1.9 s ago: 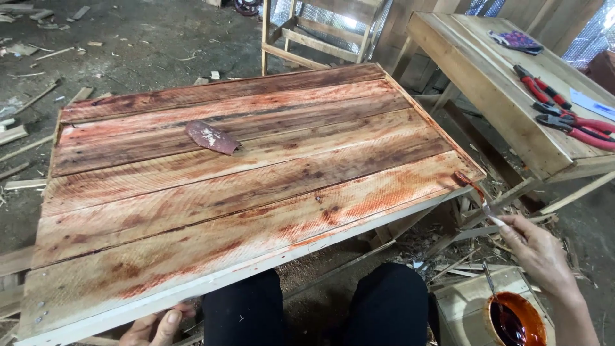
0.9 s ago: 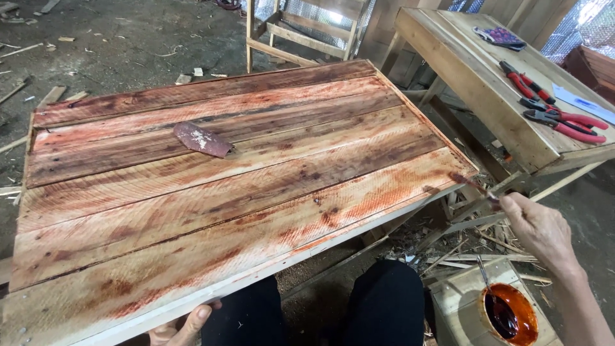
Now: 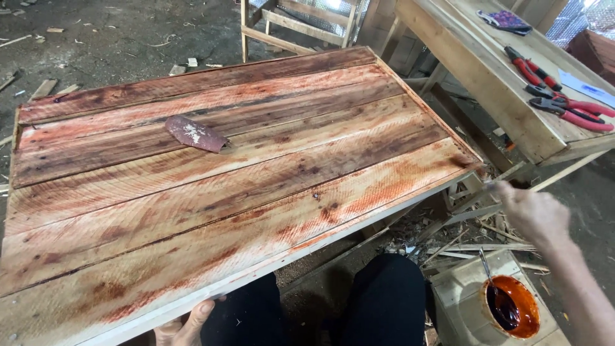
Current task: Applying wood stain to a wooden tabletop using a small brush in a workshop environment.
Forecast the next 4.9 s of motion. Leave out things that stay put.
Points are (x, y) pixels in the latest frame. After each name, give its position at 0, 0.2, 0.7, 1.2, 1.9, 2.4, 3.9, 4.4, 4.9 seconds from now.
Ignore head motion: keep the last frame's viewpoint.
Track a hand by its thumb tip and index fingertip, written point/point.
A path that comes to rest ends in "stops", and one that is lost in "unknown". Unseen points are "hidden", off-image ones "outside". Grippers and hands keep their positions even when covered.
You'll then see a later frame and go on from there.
small stain-covered toothbrush: (483, 177) (449, 192) (486, 177) (480, 183) (445, 212) (468, 196) (488, 176) stops
left hand: (213, 301)/(208, 292) (209, 302)/(206, 295) (210, 303)/(206, 298) (212, 297)/(220, 292) (210, 301)/(209, 292) (231, 291)/(230, 287) (228, 295)/(224, 285) (222, 294)/(217, 285) (224, 295)/(216, 284)
right hand: (494, 184)/(496, 208) (464, 195)/(459, 212) (501, 184)/(521, 221) (492, 188)/(494, 223) (463, 218)/(464, 230) (493, 192)/(487, 200) (511, 172)/(504, 203) (511, 174)/(504, 201) (507, 175)/(498, 203)

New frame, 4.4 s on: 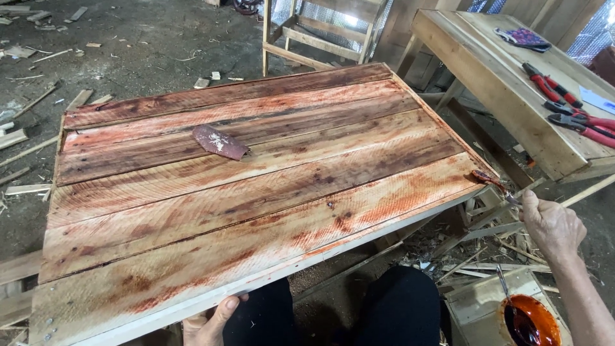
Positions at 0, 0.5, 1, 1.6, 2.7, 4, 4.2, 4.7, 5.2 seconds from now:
small stain-covered toothbrush: (505, 192) (504, 193) (497, 195) (505, 194) (459, 212) (510, 193) (504, 197) (502, 197) (377, 220)
left hand: (235, 297)/(230, 288) (237, 299)/(229, 287) (237, 299)/(230, 287) (239, 296)/(220, 275) (240, 297)/(237, 292) (243, 298)/(242, 292) (243, 297)/(244, 299) (239, 297)/(236, 304) outside/(291, 328)
right hand: (530, 191)/(523, 219) (526, 192)/(516, 220) (521, 196)/(526, 234) (532, 195)/(531, 232) (486, 212)/(492, 246) (541, 196)/(540, 215) (534, 197)/(534, 233) (537, 200)/(537, 237) (406, 217)/(404, 241)

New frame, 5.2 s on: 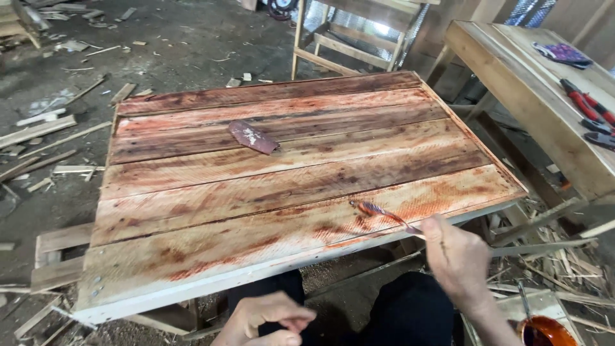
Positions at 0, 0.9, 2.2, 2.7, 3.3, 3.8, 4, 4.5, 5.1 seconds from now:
small stain-covered toothbrush: (401, 223) (264, 198) (284, 248) (306, 245) (284, 249) (302, 245) (271, 255) (299, 245) (267, 258)
left hand: (300, 339)/(312, 316) (243, 220)/(259, 200) (270, 257)/(278, 255) (292, 251)/(298, 248) (268, 258)/(284, 249) (284, 253)/(291, 247) (256, 270)/(272, 253) (284, 249)/(285, 256) (245, 274)/(267, 259)
right hand: (431, 222)/(427, 246) (333, 323)/(320, 311) (420, 257)/(410, 251) (380, 258)/(377, 257) (383, 258)/(378, 248) (382, 261)/(376, 248) (384, 267)/(377, 257) (387, 265)/(379, 240) (385, 268)/(375, 250)

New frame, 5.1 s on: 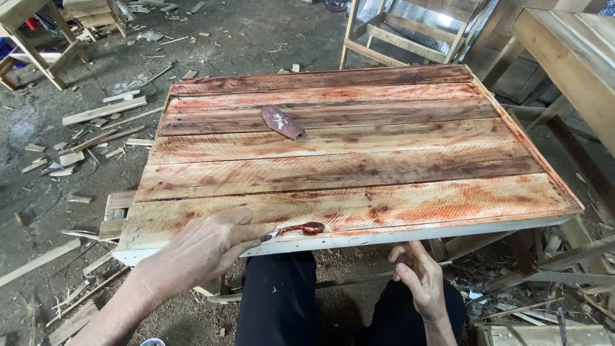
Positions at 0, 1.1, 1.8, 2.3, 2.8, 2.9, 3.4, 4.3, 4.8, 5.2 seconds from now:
small stain-covered toothbrush: (279, 233) (241, 237) (316, 224) (234, 234) (318, 227) (301, 231) (293, 231) (206, 238) (270, 231) (238, 235)
left hand: (257, 243)/(279, 233) (212, 247)/(239, 230) (285, 224)/(312, 219) (207, 242)/(249, 215) (298, 224)/(292, 239) (285, 235)/(282, 243) (274, 233)/(259, 246) (172, 254)/(208, 241) (250, 239)/(260, 234) (221, 242)/(239, 236)
right hand: (400, 265)/(394, 246) (402, 265)/(399, 236) (403, 264)/(405, 233) (408, 264)/(410, 233) (408, 264)/(411, 234) (408, 264)/(410, 234) (411, 261)/(412, 236) (402, 266)/(402, 239) (406, 266)/(404, 236) (406, 267)/(409, 232)

